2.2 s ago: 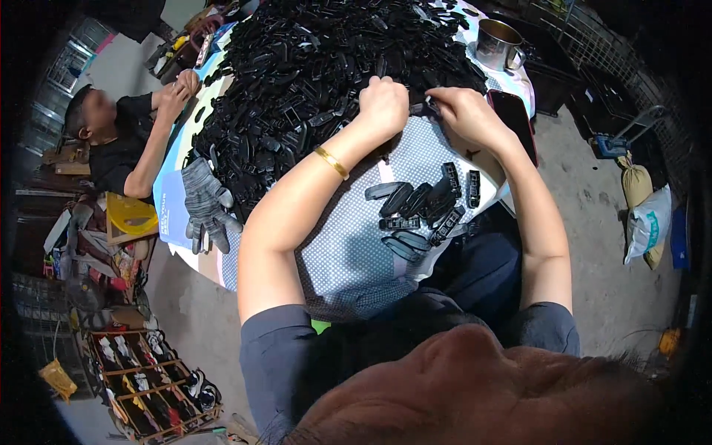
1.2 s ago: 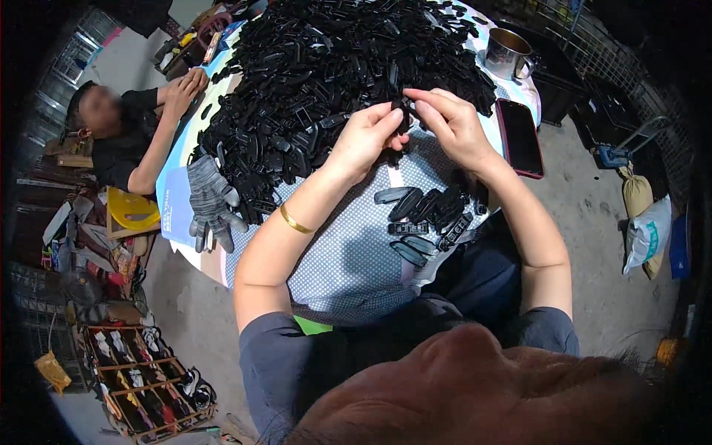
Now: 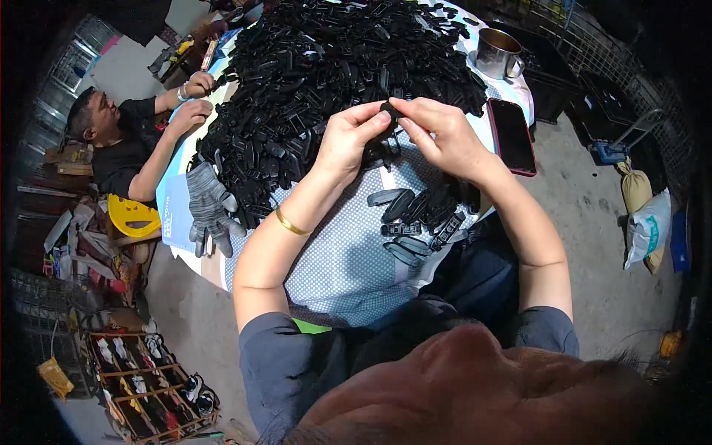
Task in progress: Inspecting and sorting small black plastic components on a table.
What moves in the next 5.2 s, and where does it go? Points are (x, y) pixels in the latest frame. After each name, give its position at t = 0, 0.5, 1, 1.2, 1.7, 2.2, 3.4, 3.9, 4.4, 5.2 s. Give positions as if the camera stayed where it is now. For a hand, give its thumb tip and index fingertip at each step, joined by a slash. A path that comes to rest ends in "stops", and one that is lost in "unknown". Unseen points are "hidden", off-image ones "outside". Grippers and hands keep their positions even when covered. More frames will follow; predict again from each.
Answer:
black plastic clip: (389, 112) (399, 116) (406, 128) (428, 190) hidden hidden hidden hidden hidden hidden
black plastic clip: hidden hidden hidden (420, 121) (385, 108) (365, 105) (387, 109) (391, 101) (409, 131) hidden
left hand: (385, 116)/(392, 105) (390, 123)/(403, 107) (397, 141)/(406, 121) (428, 197)/(432, 176) (385, 116)/(385, 96) (369, 108)/(368, 97) (383, 120)/(381, 101) (381, 105)/(383, 89) (396, 137)/(406, 115) (357, 145)/(357, 123)
right hand: (405, 124)/(393, 105) (406, 129)/(386, 125) (420, 110)/(409, 106) (434, 126)/(420, 112) (391, 113)/(388, 103) (404, 131)/(396, 118) (409, 122)/(395, 104) (401, 110)/(396, 89) (423, 131)/(410, 129) (379, 150)/(377, 139)

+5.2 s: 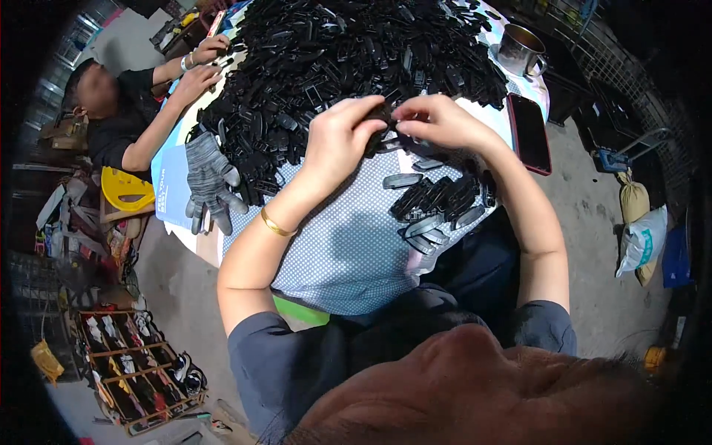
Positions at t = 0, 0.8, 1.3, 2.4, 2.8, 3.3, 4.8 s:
black plastic clip: (384, 113) (399, 129) (388, 106) (384, 108) (399, 126) (439, 199) hidden
left hand: (377, 124)/(379, 101) (401, 144)/(397, 127) (385, 118)/(383, 100) (384, 114)/(388, 100) (386, 134)/(401, 112) (434, 209)/(439, 187) (381, 115)/(383, 100)
right hand: (398, 131)/(395, 120) (427, 108)/(415, 94) (410, 121)/(396, 94) (403, 123)/(391, 97) (403, 142)/(392, 146) (448, 85)/(455, 72) (407, 110)/(397, 91)

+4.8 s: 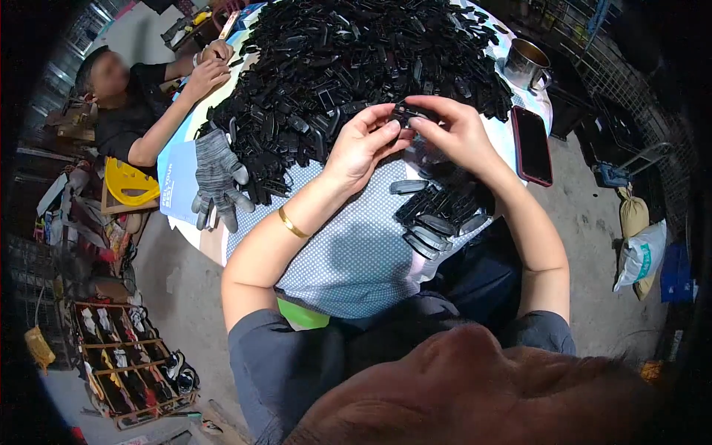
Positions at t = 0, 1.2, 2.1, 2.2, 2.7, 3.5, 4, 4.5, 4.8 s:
black plastic clip: hidden hidden hidden hidden (456, 97) (412, 115) (415, 100) (436, 154) (432, 207)
left hand: (393, 122)/(394, 108) (396, 116)/(399, 95) (424, 126)/(424, 115) (440, 116)/(439, 103) (433, 108)/(435, 95) (407, 120)/(410, 106) (409, 104)/(413, 86) (427, 169)/(434, 147) (432, 191)/(436, 176)
right hand: (417, 119)/(409, 100) (412, 127)/(401, 132) (453, 94)/(460, 94) (464, 85)/(470, 87) (461, 96)/(458, 86) (433, 123)/(420, 105) (426, 109)/(411, 106) (459, 107)/(453, 96) (454, 117)/(455, 107)

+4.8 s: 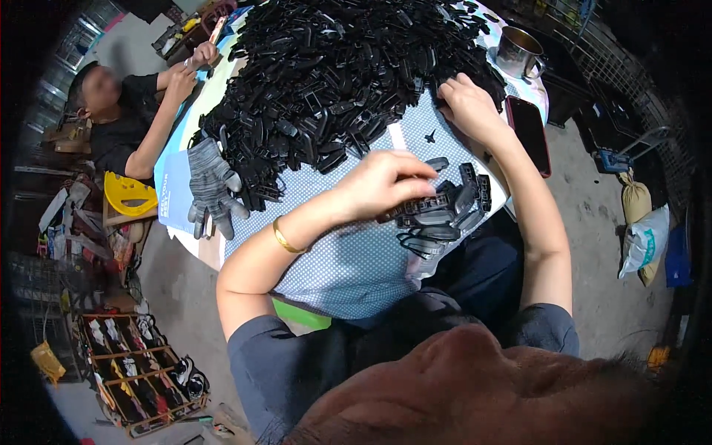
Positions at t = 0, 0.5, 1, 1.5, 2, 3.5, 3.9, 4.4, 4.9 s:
black plastic clip: hidden (365, 102) (345, 123) (373, 118) (379, 114) (378, 119) (389, 125) (403, 160) (364, 202)
left hand: (423, 189)/(427, 173) (359, 120)/(356, 100) (342, 111)/(357, 103) (370, 124)/(373, 105) (377, 125)/(378, 103) (372, 123)/(377, 107) (378, 127)/(381, 104) (397, 177)/(404, 152) (365, 123)/(368, 112)
right hand: (444, 110)/(443, 100) (393, 117)/(374, 98) (395, 124)/(386, 114) (387, 121)/(389, 108) (405, 94)/(392, 82) (393, 130)/(378, 107) (398, 131)/(380, 125) (410, 126)/(409, 106) (378, 147)/(387, 127)

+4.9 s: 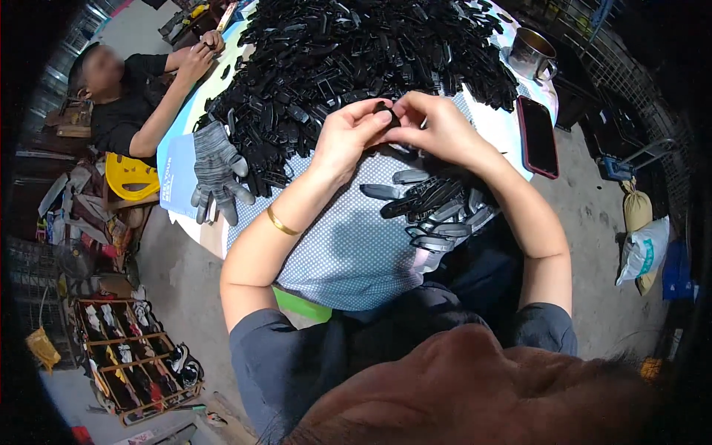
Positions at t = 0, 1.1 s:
right hand: (392, 137)/(403, 118) (412, 120)/(400, 99)

